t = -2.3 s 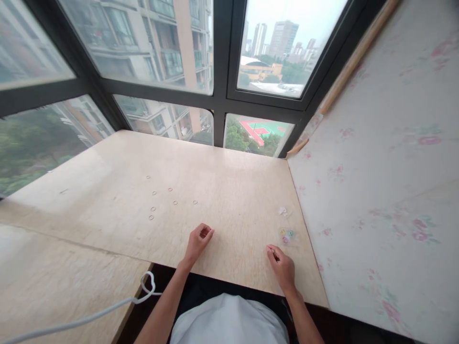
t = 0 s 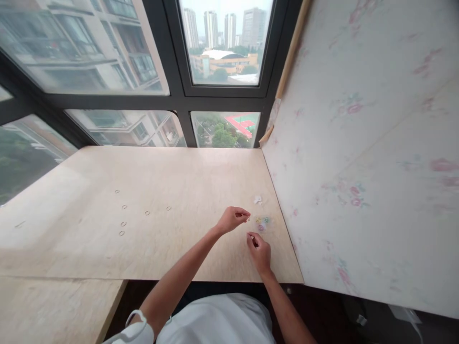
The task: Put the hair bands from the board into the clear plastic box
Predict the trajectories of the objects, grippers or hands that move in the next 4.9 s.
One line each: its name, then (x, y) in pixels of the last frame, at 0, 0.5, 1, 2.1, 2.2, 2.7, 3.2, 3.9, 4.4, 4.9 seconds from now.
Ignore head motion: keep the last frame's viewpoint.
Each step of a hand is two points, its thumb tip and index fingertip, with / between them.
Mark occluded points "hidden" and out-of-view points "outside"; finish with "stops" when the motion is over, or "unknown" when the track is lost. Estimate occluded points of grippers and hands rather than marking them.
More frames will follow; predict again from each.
small thin hair band: (250, 219) (261, 219) hidden hidden hidden hidden hidden hidden hidden hidden
small thin hair band: (169, 208) (169, 208) (169, 208) (175, 218) (175, 219) (211, 222) (278, 226) (266, 235) hidden hidden
left hand: (247, 217)/(250, 217) (255, 221)/(261, 220) (209, 231)/(213, 229) (181, 260)/(187, 257) (181, 260)/(187, 257) (181, 258)/(187, 255) (183, 258)/(188, 254) (180, 256)/(185, 252) (144, 227)/(145, 219) (147, 216)/(148, 217)
right hand: (249, 235)/(247, 235) (250, 236)/(247, 235) (243, 235)/(242, 236) (169, 218)/(173, 214) (171, 219)/(175, 217) (206, 223)/(212, 222) (275, 226)/(278, 225) (267, 239)/(268, 239) (257, 247)/(264, 257) (257, 249)/(263, 257)

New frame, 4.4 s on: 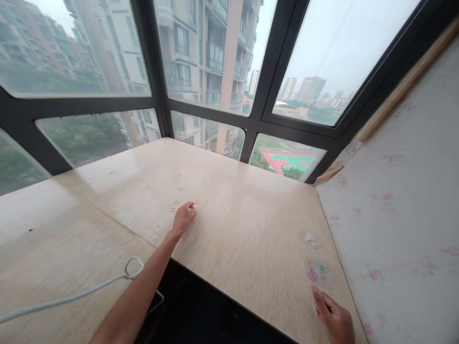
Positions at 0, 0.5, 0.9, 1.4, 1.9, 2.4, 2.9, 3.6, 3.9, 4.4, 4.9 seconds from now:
small thin hair band: (196, 204) (197, 203) (219, 208) (311, 253) (332, 269) hidden hidden hidden hidden hidden hidden
small thin hair band: (173, 209) (173, 209) (173, 209) (173, 209) (173, 209) (173, 209) (173, 209) (173, 209) (173, 209) (177, 213) (213, 216)
left hand: (193, 211)/(195, 205) (197, 203)/(197, 204) (218, 206)/(218, 209) (309, 253)/(308, 255) (334, 271)/(334, 270) (281, 244)/(281, 245) (217, 238)/(221, 237) (209, 241)/(213, 240) (208, 241)/(213, 241) (208, 241)/(211, 242) (206, 235)/(209, 233)
right hand: (313, 292)/(318, 313) (311, 295)/(314, 312) (318, 291)/(325, 316) (321, 289)/(325, 314) (321, 288)/(325, 312) (320, 289)/(326, 315) (301, 286)/(311, 313) (208, 220)/(213, 231) (185, 210)/(185, 208) (174, 216)/(178, 213) (213, 219)/(214, 218)

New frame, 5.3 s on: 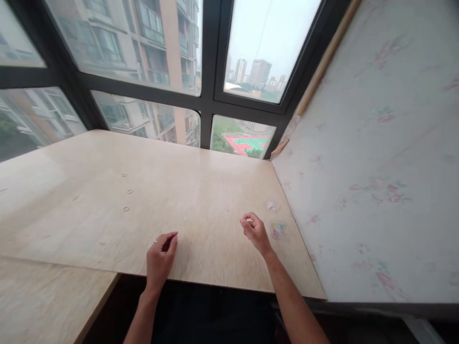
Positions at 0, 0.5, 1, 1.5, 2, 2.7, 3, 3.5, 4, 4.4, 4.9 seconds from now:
small thin hair band: (243, 222) (289, 233) (286, 241) hidden hidden hidden hidden hidden hidden hidden hidden
small thin hair band: (126, 208) (126, 208) (126, 208) (126, 208) (129, 212) (215, 207) (256, 215) (287, 226) hidden hidden hidden
left hand: (176, 237)/(177, 234) (183, 238)/(182, 235) (177, 233)/(174, 230) (124, 216)/(119, 211) (126, 214)/(127, 216) (210, 206)/(212, 209) (249, 213)/(252, 217) (280, 227)/(286, 230) (251, 220)/(255, 223) (192, 221)/(199, 221) (156, 238)/(165, 236)
right hand: (241, 220)/(244, 223) (291, 231)/(292, 235) (290, 244)/(289, 245) (288, 245)/(289, 246) (287, 244)/(288, 245) (287, 243)/(286, 245) (288, 243)/(286, 245) (288, 242)/(285, 245) (288, 243)/(285, 246) (279, 244)/(278, 246) (182, 200)/(182, 203)

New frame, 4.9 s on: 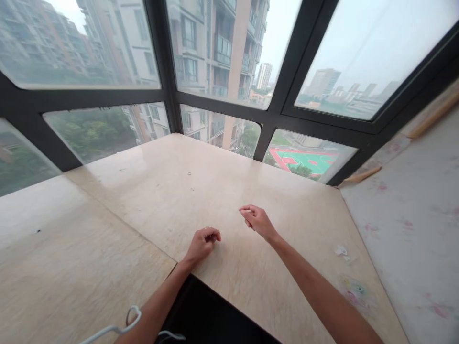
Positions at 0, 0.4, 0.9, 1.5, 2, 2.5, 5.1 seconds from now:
small thin hair band: (192, 189) (192, 189) (194, 192) (219, 201) (259, 213) (301, 237) hidden
left hand: (211, 241)/(219, 242) (209, 242)/(218, 239) (210, 234)/(217, 234) (208, 230)/(215, 230) (208, 227)/(215, 227) (209, 226)/(215, 224) (188, 175)/(190, 176)
right hand: (242, 212)/(239, 214) (197, 191)/(193, 194) (194, 195)/(197, 194) (219, 203)/(219, 201) (260, 211)/(261, 211) (308, 227)/(309, 234) unknown

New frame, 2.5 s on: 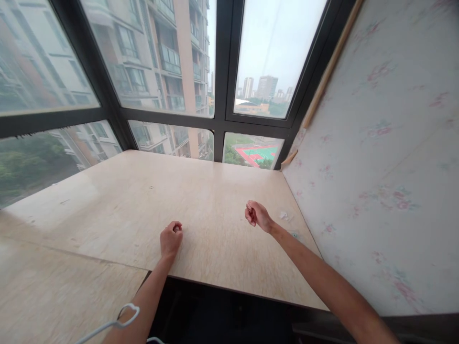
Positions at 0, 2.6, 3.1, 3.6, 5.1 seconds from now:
small thin hair band: (136, 191) (150, 189) (150, 191) (192, 182) (289, 214)
left hand: (177, 229)/(182, 227) (150, 190)/(152, 191) (148, 192)/(150, 191) (193, 180)/(192, 180) (285, 214)/(287, 218)

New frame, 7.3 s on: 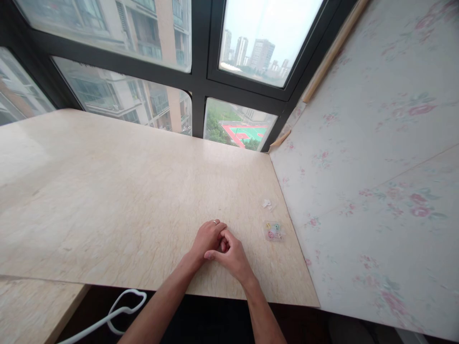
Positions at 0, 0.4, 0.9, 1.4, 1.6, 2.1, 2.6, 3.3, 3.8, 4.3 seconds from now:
clear plastic lid with white label: (268, 204) (268, 204) (268, 204) (268, 204) (268, 204) (273, 205) (279, 238) (280, 232) (275, 230) (274, 230)
left hand: (220, 233)/(224, 236) (220, 234)/(223, 237) (220, 234)/(223, 238) (225, 230)/(226, 234) (225, 230)/(227, 234) (225, 229)/(226, 233) (265, 258)/(261, 220) (281, 245)/(276, 220) (274, 240)/(271, 219) (274, 241)/(271, 219)
right hand: (206, 252)/(217, 244) (211, 249)/(217, 246) (220, 240)/(216, 243) (272, 198)/(265, 202) (263, 200)/(266, 195) (268, 210)/(274, 192) (275, 252)/(273, 216) (286, 239)/(288, 219) (278, 236)/(282, 218) (279, 236)/(284, 219)

